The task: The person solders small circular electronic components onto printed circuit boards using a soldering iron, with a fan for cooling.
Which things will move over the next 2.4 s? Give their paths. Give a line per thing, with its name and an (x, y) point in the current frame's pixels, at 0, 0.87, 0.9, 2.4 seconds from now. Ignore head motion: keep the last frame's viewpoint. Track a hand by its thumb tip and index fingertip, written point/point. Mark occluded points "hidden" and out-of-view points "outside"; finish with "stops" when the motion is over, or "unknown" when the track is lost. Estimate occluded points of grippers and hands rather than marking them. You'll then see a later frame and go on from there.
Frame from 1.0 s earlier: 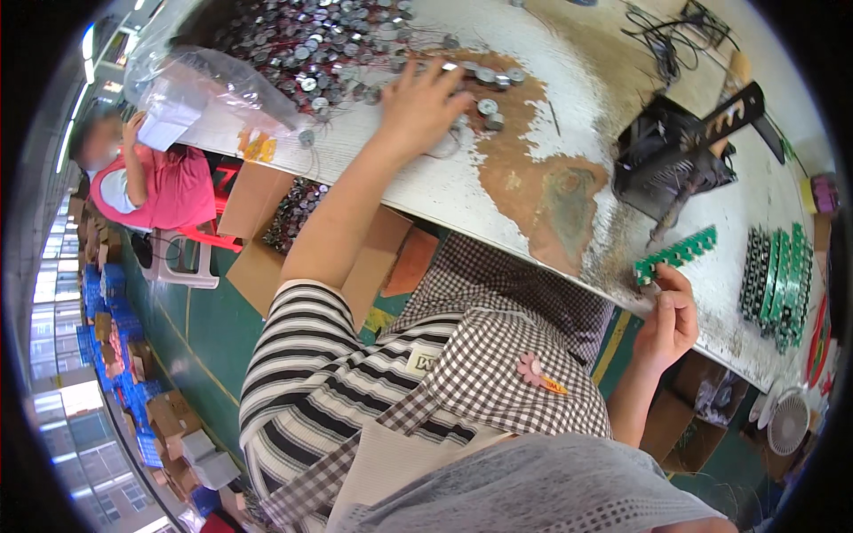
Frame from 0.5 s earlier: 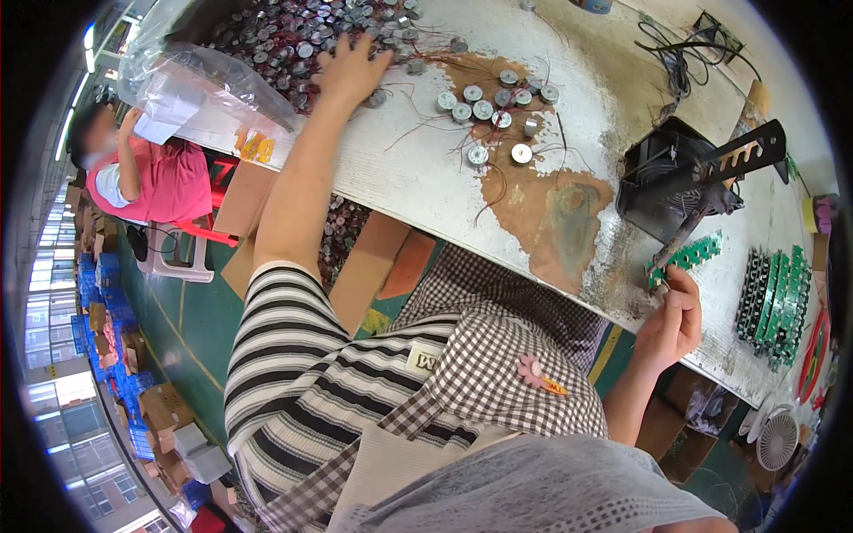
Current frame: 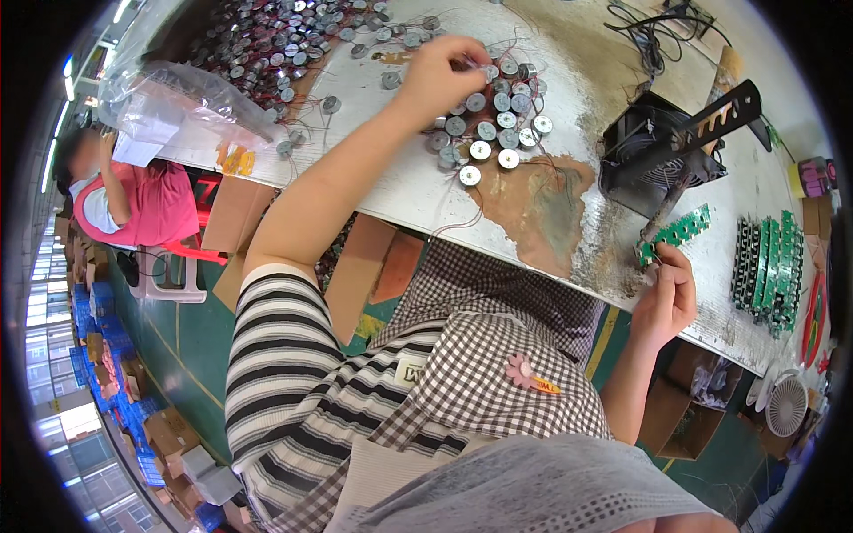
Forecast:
round silver component with wires: hidden (547, 128) (543, 121) (548, 285)
bunch of round silver wired components: (482, 101) (532, 122) stops
left hand: (482, 76)/(483, 62) (526, 90)/(536, 91) (516, 65)/(527, 70) (612, 249)/(607, 248)
right hand: (664, 268)/(659, 270) (658, 264)/(656, 269) (658, 264)/(656, 270) (637, 277)/(643, 280)

